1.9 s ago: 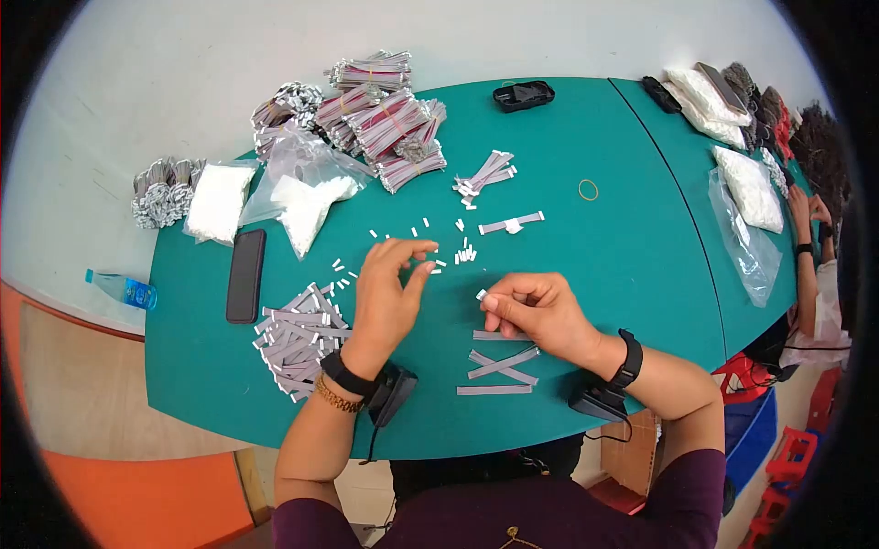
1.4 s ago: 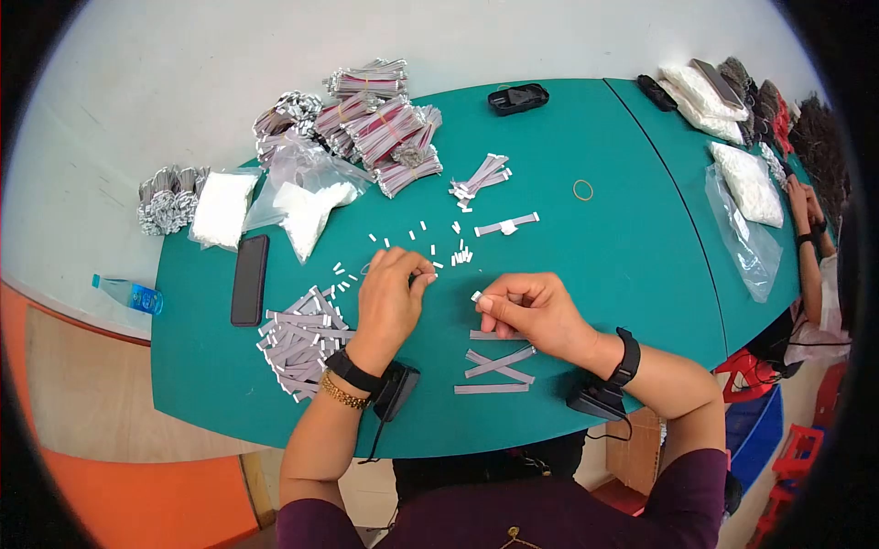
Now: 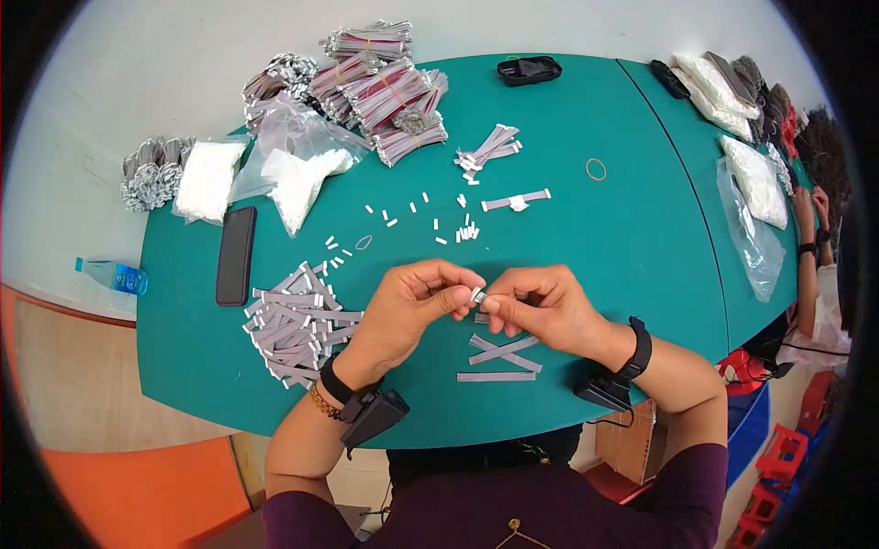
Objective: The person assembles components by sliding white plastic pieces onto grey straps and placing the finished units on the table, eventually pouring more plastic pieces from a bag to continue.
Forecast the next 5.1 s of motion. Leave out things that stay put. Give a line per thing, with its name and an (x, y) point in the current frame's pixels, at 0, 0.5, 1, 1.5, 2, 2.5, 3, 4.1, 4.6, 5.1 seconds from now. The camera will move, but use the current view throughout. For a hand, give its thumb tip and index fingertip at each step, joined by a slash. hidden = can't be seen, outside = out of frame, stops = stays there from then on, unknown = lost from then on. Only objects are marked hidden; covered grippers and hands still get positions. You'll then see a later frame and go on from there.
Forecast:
small white plastic connector: (475, 292) (477, 294) (477, 295) (479, 296) (481, 298) (482, 298) (485, 299) (486, 306) (487, 299) (485, 299)
left hand: (469, 292)/(479, 284) (469, 293)/(479, 286) (471, 294)/(482, 287) (472, 296)/(481, 288) (473, 297)/(483, 289) (473, 300)/(485, 290) (481, 303)/(487, 291) stops

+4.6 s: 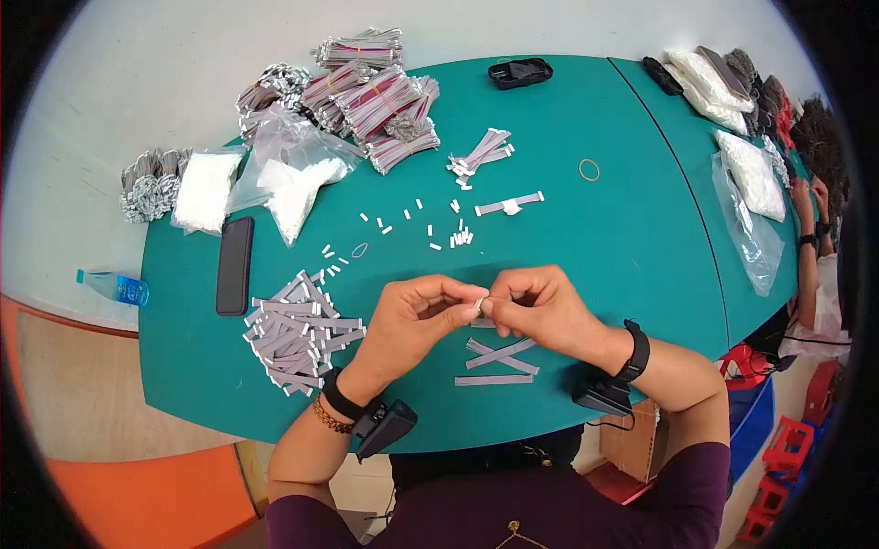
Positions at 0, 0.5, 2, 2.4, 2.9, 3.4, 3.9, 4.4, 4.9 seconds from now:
grey ribbon strap: (500, 306) (503, 309) (518, 331) (521, 334) (511, 332) (513, 340) (513, 340) (508, 330) (496, 307)
right hand: (485, 305)/(497, 324) (485, 305)/(492, 323) (487, 308)/(487, 324) (488, 310)/(488, 326) (484, 310)/(481, 327) (486, 316)/(481, 334) (484, 312)/(482, 332) (486, 304)/(481, 322) (485, 307)/(488, 320)

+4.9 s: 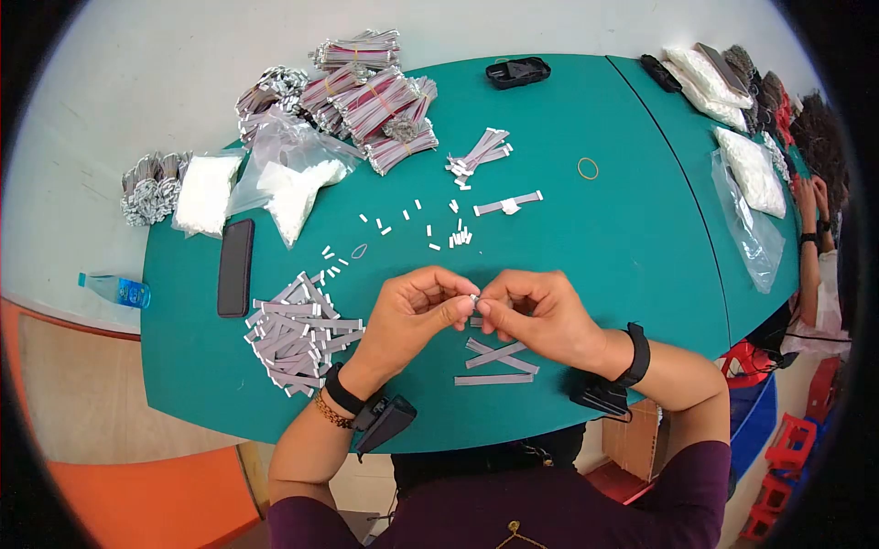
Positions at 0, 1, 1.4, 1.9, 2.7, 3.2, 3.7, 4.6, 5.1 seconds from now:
grey ribbon strap: (494, 306) (493, 303) (480, 305) (488, 275) (504, 292) (507, 311) (493, 325) (488, 311) (510, 283)
small white plastic connector: (475, 298) hidden hidden (448, 291) (490, 329) hidden hidden hidden hidden
left hand: (470, 303)/(472, 293) (471, 298)/(477, 294) (461, 300)/(460, 295) (444, 296)/(444, 286) (490, 334)/(487, 322) (465, 298)/(472, 278) (468, 306)/(477, 290) (460, 296)/(468, 291) (438, 256)/(422, 242)
right hand: (484, 307)/(486, 320) (481, 305)/(491, 323) (478, 312)/(489, 326) (512, 260)/(511, 266) (520, 260)/(500, 275) (499, 285)/(488, 306) (484, 309)/(469, 319) (478, 309)/(469, 321) (496, 283)/(490, 300)

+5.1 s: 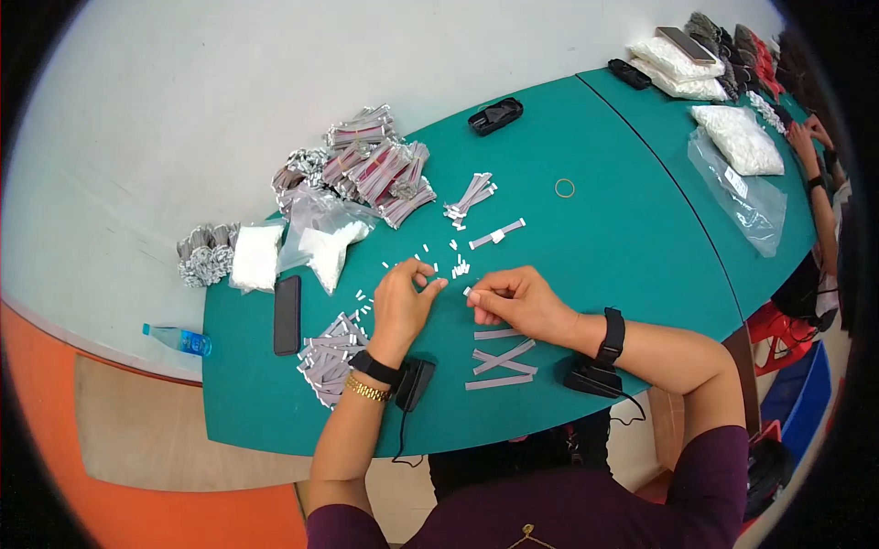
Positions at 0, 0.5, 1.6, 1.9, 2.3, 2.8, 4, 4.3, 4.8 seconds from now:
grey ribbon strap: (486, 295) (487, 290) (473, 313) stops
small white plastic connector: (442, 280) (451, 280) (457, 307) stops
left hand: (440, 285)/(427, 276) (448, 286)/(448, 274) (453, 314)/(457, 299) (454, 317)/(459, 301) stops
right hand: (474, 296)/(473, 310) (476, 291)/(473, 304) (469, 316)/(465, 324) (469, 317)/(464, 326) (469, 317)/(464, 328) stops

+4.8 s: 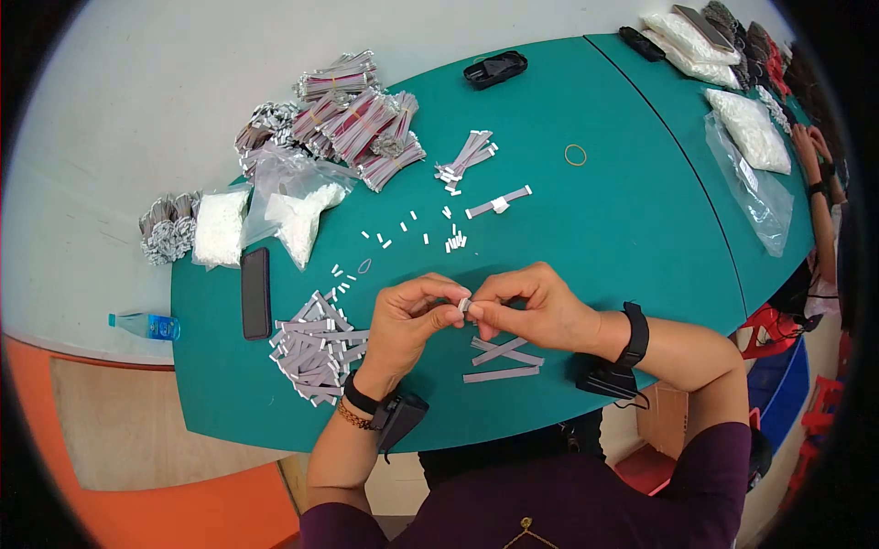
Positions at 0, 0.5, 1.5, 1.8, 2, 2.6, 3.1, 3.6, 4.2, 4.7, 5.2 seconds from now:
grey ribbon strap: (482, 309) (484, 311) (485, 318) (485, 329) (486, 330) (481, 321) (471, 314) (435, 297) (287, 362) hidden hidden
grey ribbon strap: (500, 322) (500, 322) (500, 322) (500, 322) (500, 322) (500, 322) (500, 322) (500, 322) (502, 328) (486, 303) (488, 301)
small white plastic connector: (463, 303) (465, 309) (463, 312) (462, 316) (463, 319) (460, 314) (450, 306) (388, 298) hidden hidden hidden
left hand: (460, 312)/(462, 295) (461, 317)/(465, 298) (459, 317)/(466, 301) (457, 321)/(464, 304) (459, 325)/(466, 308) (458, 323)/(461, 303) (449, 314)/(455, 297) (385, 295)/(389, 283) (280, 339)/(277, 331) (454, 308)/(451, 288) (462, 286)/(463, 278)
right hand: (478, 311)/(478, 324) (477, 313)/(482, 330) (474, 314)/(477, 332) (470, 318)/(476, 339) (470, 321)/(477, 343) (468, 318)/(471, 335) (468, 314)/(477, 333) (476, 287)/(477, 306) (499, 327)/(504, 319) (481, 291)/(483, 296) (474, 293)/(473, 300)

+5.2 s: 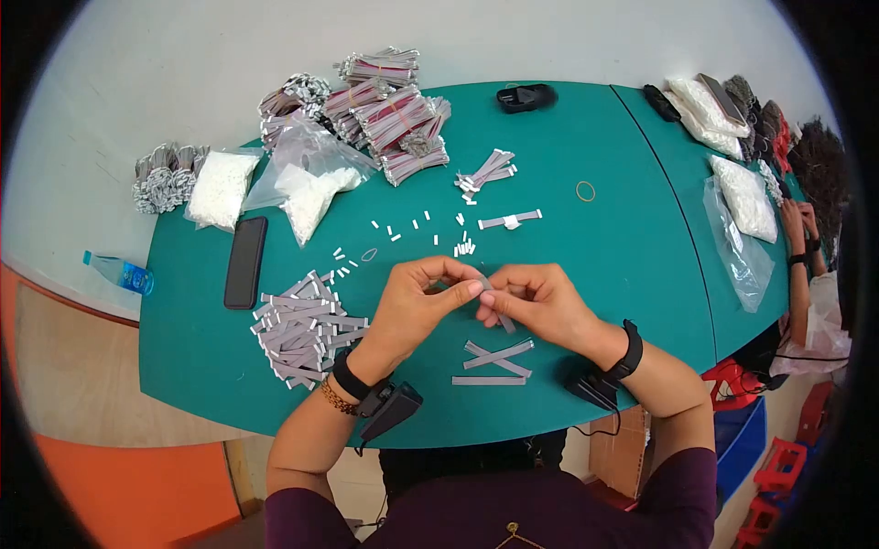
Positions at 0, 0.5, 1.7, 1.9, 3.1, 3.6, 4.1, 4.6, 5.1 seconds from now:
grey ribbon strap: (499, 305) (495, 304) (491, 299) (490, 295) (507, 278) (497, 293) stops
small white plastic connector: (456, 251) (456, 251) (456, 251) (456, 251) (458, 261) (472, 282) (474, 288) stops
left hand: (479, 286)/(479, 279) (473, 286)/(481, 279) (477, 292)/(477, 290) (472, 289)/(471, 288) (457, 261)/(456, 259) (469, 287)/(474, 273) (469, 297)/(476, 279) stops
right hand: (488, 294)/(485, 302) (489, 289)/(481, 299) (483, 300)/(480, 315) (482, 297)/(478, 313) (501, 275)/(494, 289) (492, 293)/(485, 306) stops

